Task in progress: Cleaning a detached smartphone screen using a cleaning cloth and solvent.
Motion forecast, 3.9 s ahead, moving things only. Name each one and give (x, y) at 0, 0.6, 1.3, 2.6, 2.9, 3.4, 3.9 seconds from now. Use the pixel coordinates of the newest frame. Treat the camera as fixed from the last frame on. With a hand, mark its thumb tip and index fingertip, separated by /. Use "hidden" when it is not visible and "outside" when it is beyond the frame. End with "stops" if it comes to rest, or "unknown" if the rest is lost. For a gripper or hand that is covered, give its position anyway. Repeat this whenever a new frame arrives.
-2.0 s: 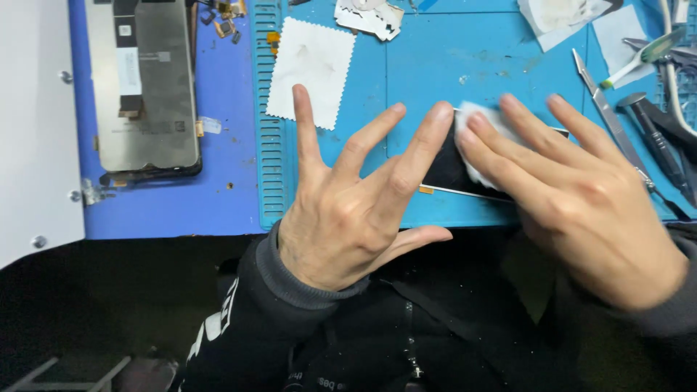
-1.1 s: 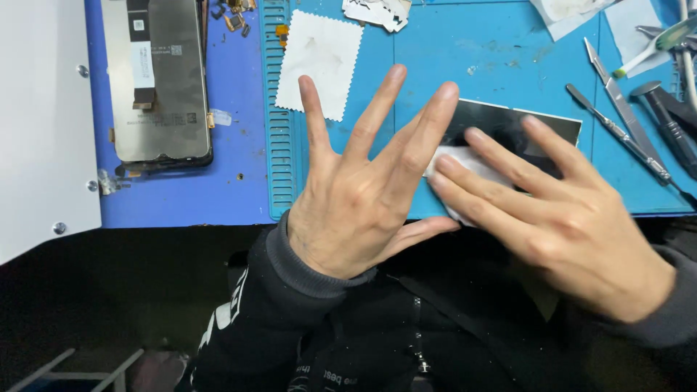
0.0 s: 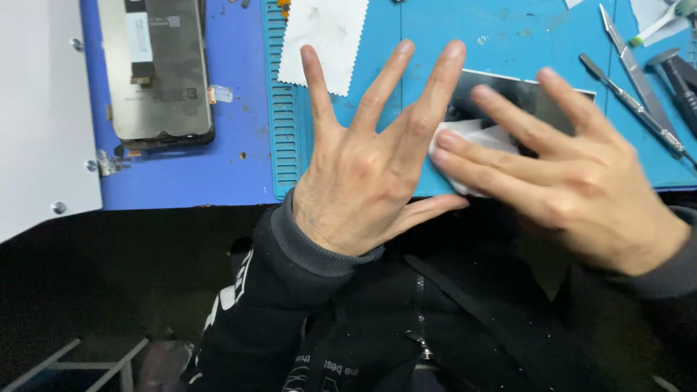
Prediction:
crumpled white cleaning wipe: (470, 152) (494, 153) (509, 164) (495, 92) (574, 95) (482, 92) (516, 108)
left hand: (452, 207)/(449, 70) (452, 208)/(451, 75) (456, 210)/(450, 95) (464, 199)/(456, 119) (464, 201)/(451, 119) stops
right hand: (504, 179)/(449, 147) (528, 183)/(466, 144) (549, 201)/(484, 164) (528, 139)/(479, 84) (592, 161)/(527, 88) (522, 141)/(466, 87) (540, 137)/(484, 91)

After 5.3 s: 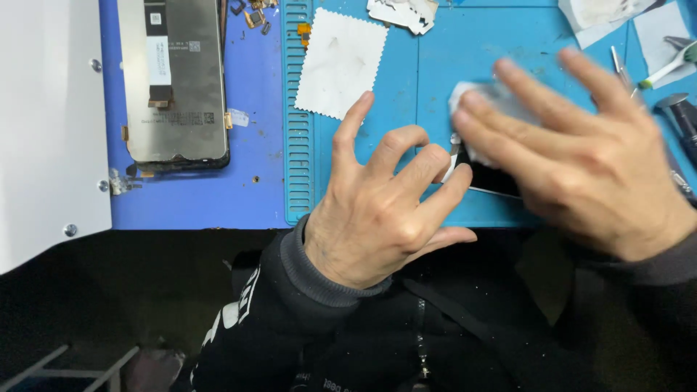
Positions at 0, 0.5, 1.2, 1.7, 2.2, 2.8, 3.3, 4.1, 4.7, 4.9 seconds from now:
crumpled white cleaning wipe: (490, 118) (497, 118) (534, 134) (533, 147) (521, 152) (567, 160) (522, 153) (591, 130) (565, 133) (603, 143)
left hand: (465, 239)/(463, 172) (465, 240)/(468, 173) (474, 236)/(474, 174) (474, 235)/(474, 172) (479, 231)/(476, 170) (479, 230)/(475, 174) (480, 229)/(476, 172) (476, 232)/(475, 175) stops
right hand: (519, 158)/(466, 120) (525, 160)/(477, 117) (551, 174)/(501, 121) (554, 188)/(506, 132) (550, 190)/(503, 140) (586, 196)/(537, 142) (544, 194)/(507, 144) (578, 184)/(550, 132) (577, 183)/(539, 131) (597, 182)/(564, 133)

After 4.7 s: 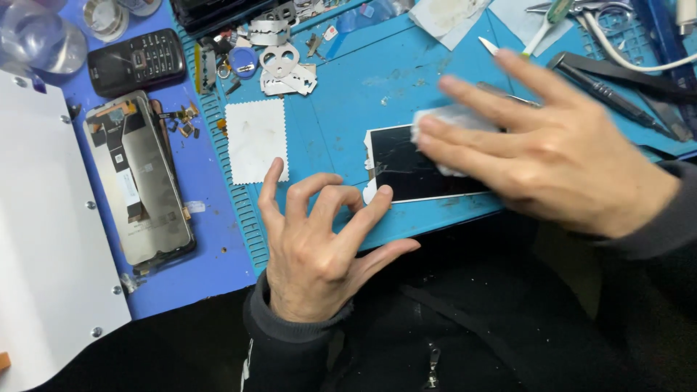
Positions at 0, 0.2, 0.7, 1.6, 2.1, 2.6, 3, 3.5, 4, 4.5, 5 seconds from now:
crumpled white cleaning wipe: (452, 135) (487, 132) (456, 151) (460, 155) (457, 134) (497, 168) (498, 138) (508, 153) (490, 121) (507, 161) (520, 128)
right hand: (487, 172)/(425, 142) (504, 165)/(447, 136) (495, 177)/(434, 148) (494, 180)/(432, 146) (493, 171)/(438, 136) (530, 194)/(463, 157) (523, 171)/(461, 135) (520, 183)/(463, 149) (520, 161)/(465, 122) (525, 190)/(473, 151) (536, 167)/(491, 124)

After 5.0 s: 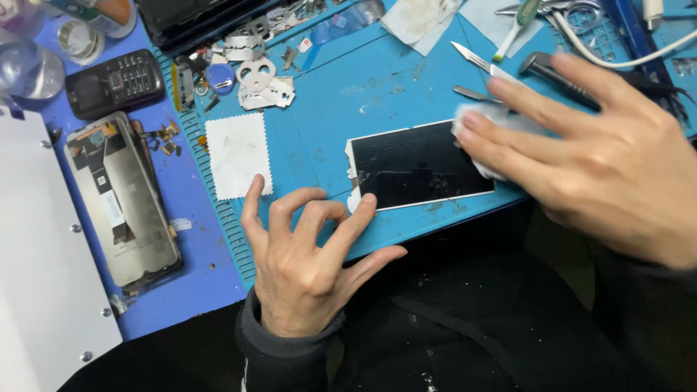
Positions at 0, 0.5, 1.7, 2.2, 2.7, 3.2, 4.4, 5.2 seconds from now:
crumpled white cleaning wipe: (493, 134) (488, 127) (488, 158) (493, 170) (489, 145) (490, 137) (451, 154) (459, 177)
right hand: (513, 170)/(465, 132) (503, 168)/(468, 125) (510, 180)/(467, 142) (503, 192)/(466, 155) (503, 184)/(469, 143) (507, 170)/(466, 133) (485, 192)/(436, 157) (497, 214)/(443, 184)

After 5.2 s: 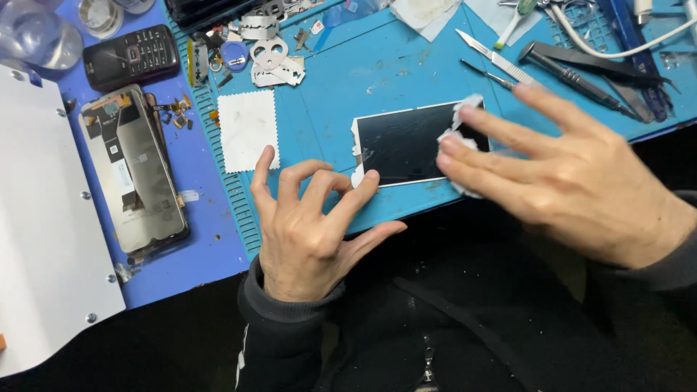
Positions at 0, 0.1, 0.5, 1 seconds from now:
crumpled white cleaning wipe: (463, 155) (470, 165) (496, 146) (430, 175)
right hand: (497, 192)/(447, 160) (505, 193)/(452, 166) (513, 181)/(463, 149) (470, 201)/(418, 175)

